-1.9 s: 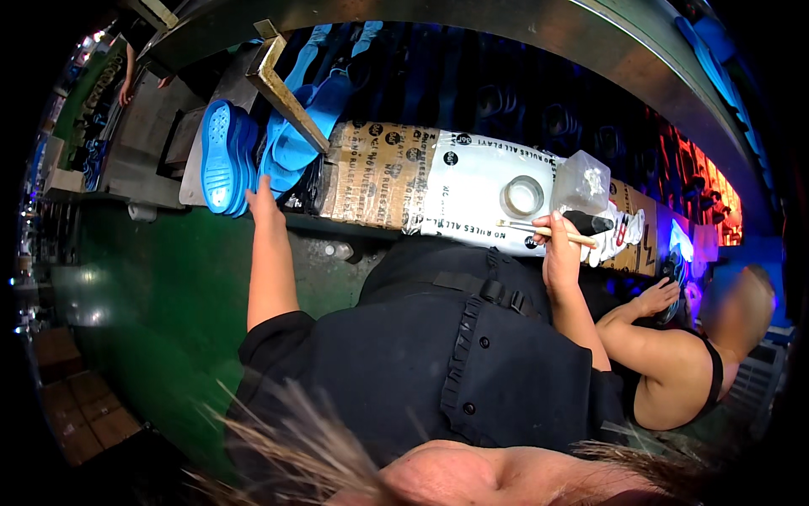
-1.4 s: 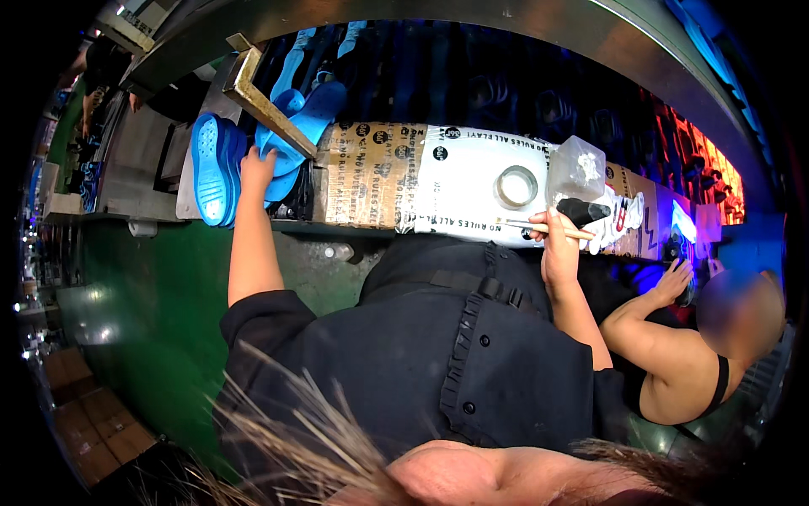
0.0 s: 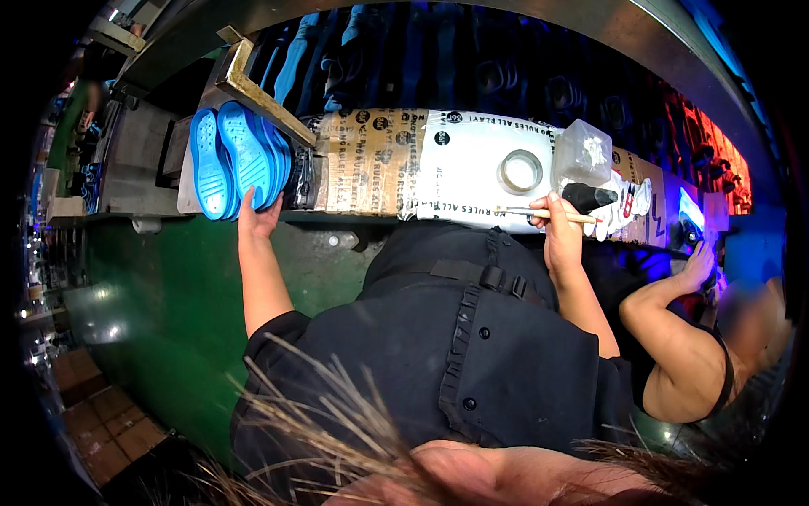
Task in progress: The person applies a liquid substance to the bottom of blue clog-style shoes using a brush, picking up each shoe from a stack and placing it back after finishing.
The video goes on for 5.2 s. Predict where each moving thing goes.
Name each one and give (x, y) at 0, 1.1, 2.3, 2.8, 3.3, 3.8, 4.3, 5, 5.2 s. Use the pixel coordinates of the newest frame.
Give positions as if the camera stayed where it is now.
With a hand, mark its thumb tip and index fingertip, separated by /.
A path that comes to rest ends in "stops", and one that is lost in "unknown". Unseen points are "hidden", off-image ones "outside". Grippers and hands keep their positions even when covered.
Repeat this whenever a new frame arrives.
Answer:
wooden-handled brush: (547, 214) (556, 216) (545, 206) (558, 221) (571, 213) (582, 215) (549, 222) (560, 226) (546, 229)
stack of blue clog soles: (252, 154) (394, 157) (391, 157) (391, 157) (392, 156) (406, 103) (446, 79) stops
stack of blue clog soles: (211, 164) (211, 164) (294, 223) (352, 150) (419, 162) stops
stack of blue clog soles: (277, 162) (424, 157) (424, 168) stops
left hand: (253, 186)/(261, 185) (383, 219)/(380, 204) (281, 280)/(283, 273) (319, 211)/(313, 205) (354, 197)/(347, 188) (434, 182)/(411, 150) (465, 182)/(447, 147) (464, 190)/(451, 157) (465, 193)/(455, 161)
right hand: (554, 195)/(534, 205) (559, 199)/(544, 205) (546, 190)/(528, 199) (566, 203)/(548, 209) (567, 200)/(552, 203) (581, 198)/(562, 204) (543, 207)/(533, 212) (550, 210)/(545, 213) (533, 217)/(533, 221)

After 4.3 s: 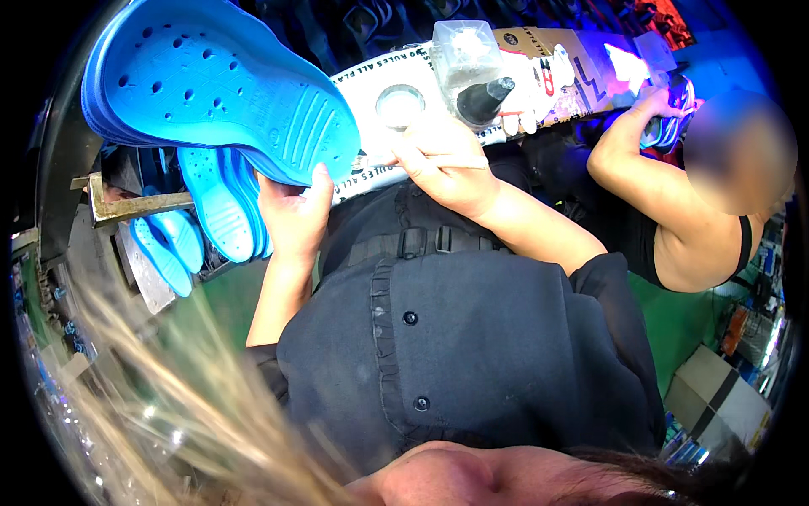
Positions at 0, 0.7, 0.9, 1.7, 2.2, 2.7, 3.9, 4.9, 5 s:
wooden-handled brush: (423, 161) (438, 158) (426, 168) (415, 181) (435, 171) (438, 177) (515, 145) (418, 109) (416, 110)
stack of blue clog soles: (221, 101) (224, 108) (221, 105) (189, 178) (183, 205) (184, 199) hidden hidden hidden
left hand: (321, 168)/(287, 144) (324, 177)/(294, 153) (327, 179)/(298, 155) (319, 179)/(283, 161) (320, 179)/(310, 165) (321, 179)/(296, 163) (397, 17)/outside (202, 243)/(210, 230) (205, 243)/(215, 226)
right hand: (403, 151)/(401, 159) (414, 149)/(414, 153) (402, 165)/(408, 168) (393, 173)/(395, 177) (413, 161)/(407, 168) (417, 165)/(409, 171) (514, 127)/(494, 140) (404, 111)/(408, 109) (402, 113)/(407, 110)

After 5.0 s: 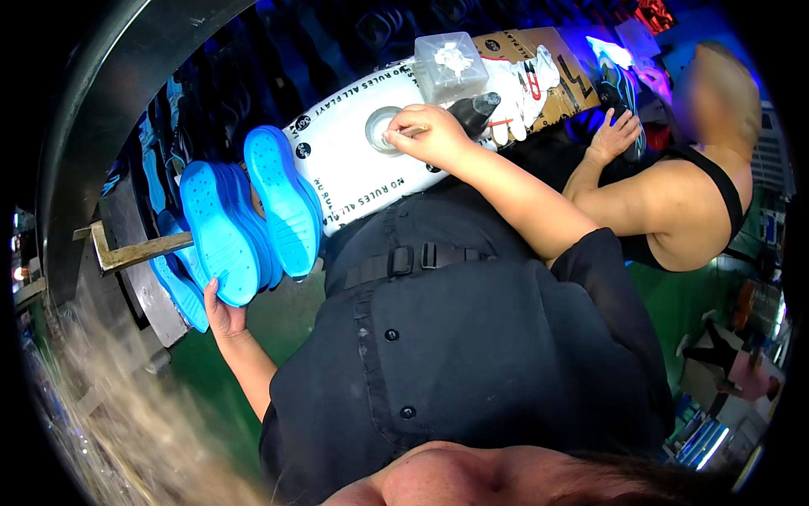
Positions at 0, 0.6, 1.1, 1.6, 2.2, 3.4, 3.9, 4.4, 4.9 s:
wooden-handled brush: (404, 132) (445, 114) (424, 175) (419, 179) (415, 182) (426, 183) (468, 169) (500, 146) (495, 146)
stack of blue clog soles: (220, 233) (229, 180) (224, 133) (218, 138) (218, 145) (200, 184) (184, 167) hidden hidden
left hand: (212, 279)/(219, 261) (284, 219)/(265, 203) (315, 195)/(286, 177) (318, 203)/(304, 187) (322, 205)/(311, 194) (323, 199)/(304, 187) (312, 194)/(286, 173) outside (343, 78)/(346, 65)
right hand: (391, 135)/(396, 132) (452, 95)/(430, 108) (407, 165)/(404, 175) (401, 174)/(401, 176) (400, 184)/(404, 181) (399, 182)/(406, 184) (440, 156)/(433, 157) (495, 128)/(477, 141) (486, 130)/(471, 143)

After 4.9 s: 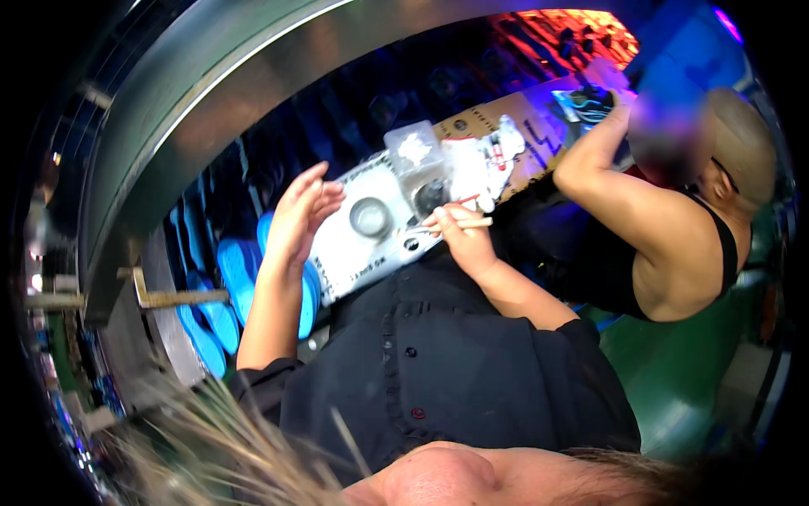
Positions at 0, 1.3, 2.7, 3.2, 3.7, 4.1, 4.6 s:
wooden-handled brush: (449, 225) (410, 224) (373, 270) (374, 279) (387, 268) (395, 259) (445, 231)
stack of blue clog soles: (240, 278) (255, 260) (225, 237) (212, 272) (212, 274) (209, 268) (335, 99)
stack of blue clog soles: hidden (261, 328) (261, 328) (261, 328) (261, 328) (261, 328) (252, 306)
left hand: (319, 182)/(325, 168) (301, 292)/(291, 272) (318, 278)/(288, 262) (316, 275)/(297, 265) (315, 275)/(296, 265) (314, 270)/(293, 259) (313, 202)/(320, 139)
right hand: (439, 212)/(429, 225) (416, 203)/(403, 219) (361, 267)/(363, 269) (358, 279)/(365, 277) (366, 269)/(373, 267) (383, 249)/(385, 256) (434, 215)/(423, 229)

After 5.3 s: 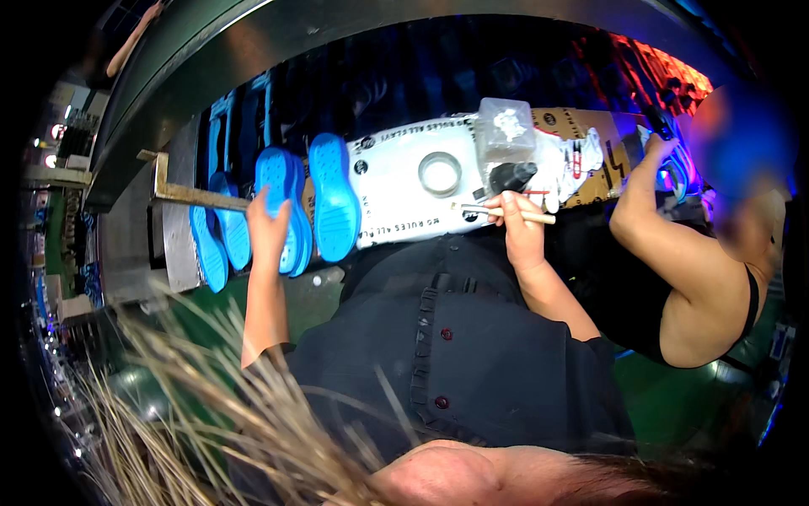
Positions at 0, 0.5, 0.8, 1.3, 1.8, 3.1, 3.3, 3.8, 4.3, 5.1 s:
wooden-handled brush: (503, 211) (483, 210) (488, 207) (447, 234) (444, 235) (444, 237) (458, 235) (493, 224) (511, 222) (486, 200)
stack of blue clog soles: (277, 206) (273, 195) (301, 165) (309, 140) (297, 134) (272, 148) (269, 149) (265, 128) outside hidden
left hand: (288, 204)/(266, 185) (254, 233)/(270, 221) (334, 226)/(316, 200) (369, 227)/(348, 200) (365, 227)/(352, 202) (367, 219)/(350, 194) (366, 221)/(346, 195) (352, 205)/(333, 179) (459, 12)/outside (315, 255)/(291, 235)
right hand: (506, 194)/(489, 205) (481, 194)/(468, 205) (482, 191)/(465, 201) (435, 224)/(432, 229) (429, 227)/(432, 231) (429, 230)/(429, 231) (443, 226)/(442, 230) (487, 209)/(471, 214) (508, 205)/(491, 215) (480, 186)/(466, 197)

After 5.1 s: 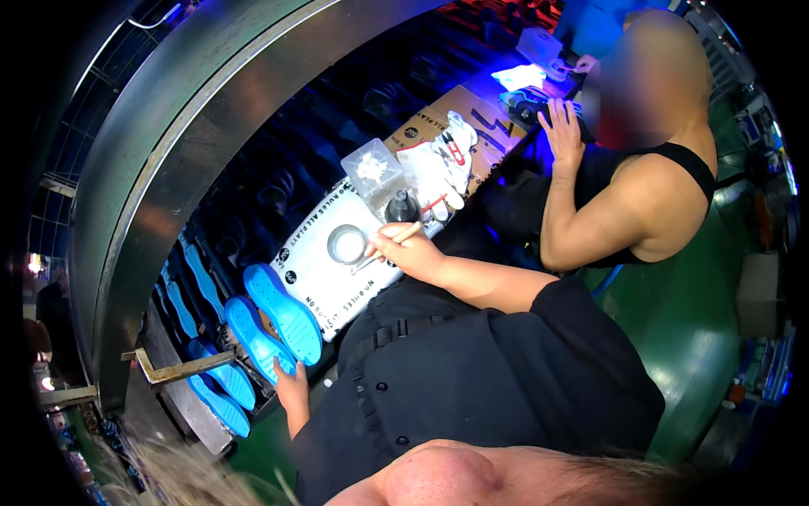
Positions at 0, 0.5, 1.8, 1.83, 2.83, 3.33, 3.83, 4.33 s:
wooden-handled brush: (387, 245) (364, 235) (369, 244) (367, 250) (354, 289) (353, 294) (351, 300) (347, 297)
stack of blue clog soles: (283, 314) (269, 317) (223, 323) (220, 322) (213, 323) (217, 324) (215, 334) (218, 334)
left hand: (300, 364)/(273, 359) (315, 363)/(290, 350) (296, 321)/(280, 312) (296, 321)/(278, 312) (302, 325)/(288, 316) (308, 322)/(297, 316) stops
right hand: (373, 238)/(371, 253) (354, 239)/(357, 237) (361, 229)/(354, 241) (357, 240)/(351, 252) (340, 293)/(343, 293) (339, 298)/(342, 297) (335, 301)/(340, 302) (337, 293)/(343, 296)

